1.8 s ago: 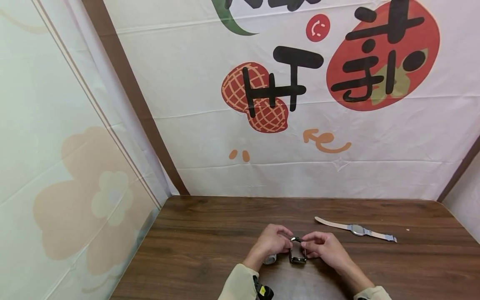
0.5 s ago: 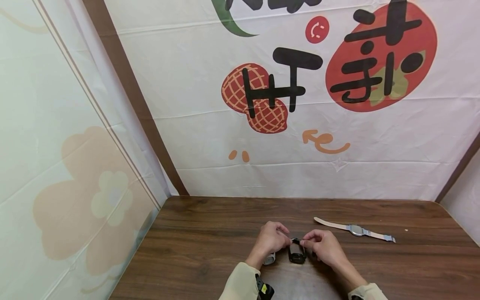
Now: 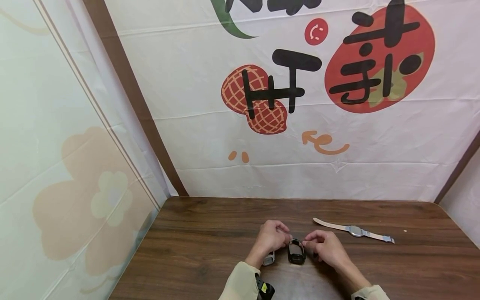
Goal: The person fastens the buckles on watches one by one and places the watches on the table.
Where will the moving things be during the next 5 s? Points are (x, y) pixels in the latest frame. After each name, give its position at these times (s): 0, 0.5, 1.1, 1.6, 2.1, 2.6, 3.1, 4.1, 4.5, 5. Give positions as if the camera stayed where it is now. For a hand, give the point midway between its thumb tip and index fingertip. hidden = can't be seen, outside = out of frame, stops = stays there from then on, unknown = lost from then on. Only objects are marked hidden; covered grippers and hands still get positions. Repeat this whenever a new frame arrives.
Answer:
light blue watch: (355, 231) (355, 231) (355, 231) (355, 231) (355, 229) (352, 232) (352, 234) (347, 238) (340, 236) (334, 234)
left hand: (281, 236) (283, 232) (292, 224) (297, 220) (303, 219) (308, 221) (308, 222) (305, 218) (301, 216) (296, 215)
right hand: (293, 242) (303, 238) (335, 228) (357, 224) (353, 230) (349, 234) (349, 236) (345, 240) (345, 241) (345, 234)

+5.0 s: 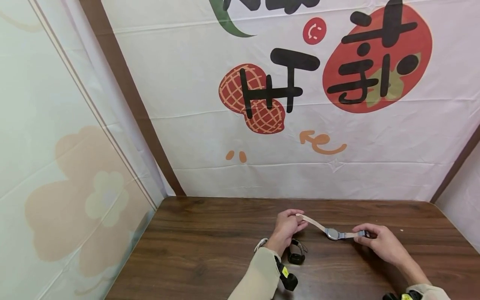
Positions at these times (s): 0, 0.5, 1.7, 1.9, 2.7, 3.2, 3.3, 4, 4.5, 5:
light blue watch: (332, 234) (329, 234) (315, 236) (310, 235) (297, 235) (289, 238) stops
left hand: (294, 215) (291, 211) (278, 207) (272, 205) (258, 204) (254, 205) (254, 205) (254, 210) (254, 212) (256, 214)
right hand: (342, 234) (341, 228) (328, 225) (324, 224) (308, 218) (301, 218) stops

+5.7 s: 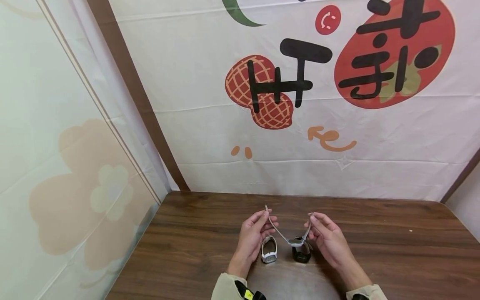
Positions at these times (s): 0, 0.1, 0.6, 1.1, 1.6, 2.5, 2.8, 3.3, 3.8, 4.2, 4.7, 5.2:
left hand: (261, 212) (261, 211) (263, 211) (271, 217) (276, 221) (278, 224) (278, 225) (278, 226) (283, 226) stops
right hand: (300, 217) (299, 217) (297, 215) (293, 215) (290, 216) (286, 222) (284, 223) (282, 228) (282, 230) (284, 228) (285, 223) (286, 223)

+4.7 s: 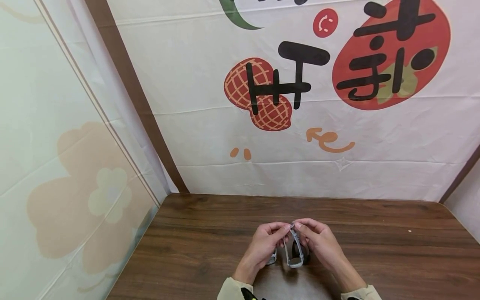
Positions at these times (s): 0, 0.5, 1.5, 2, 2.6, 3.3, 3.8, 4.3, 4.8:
left hand: (281, 227) (283, 228) (285, 233) (286, 235) (280, 228) stops
right hand: (285, 224) (285, 223) (296, 215) (294, 215) (287, 222) (279, 232) stops

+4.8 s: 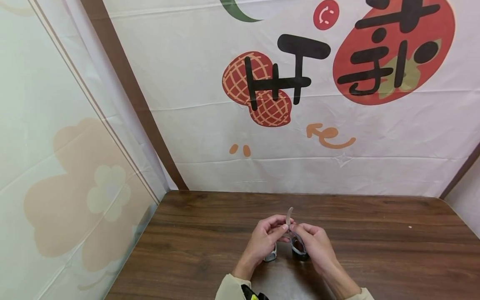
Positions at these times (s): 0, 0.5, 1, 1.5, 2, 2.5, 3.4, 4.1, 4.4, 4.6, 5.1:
light blue watch: (297, 240) (296, 239) (296, 238) (298, 236) (296, 236) (295, 232) (290, 235) stops
left hand: (281, 223) (282, 224) (283, 224) (288, 224) (282, 220) (282, 220) (274, 217) (271, 218) stops

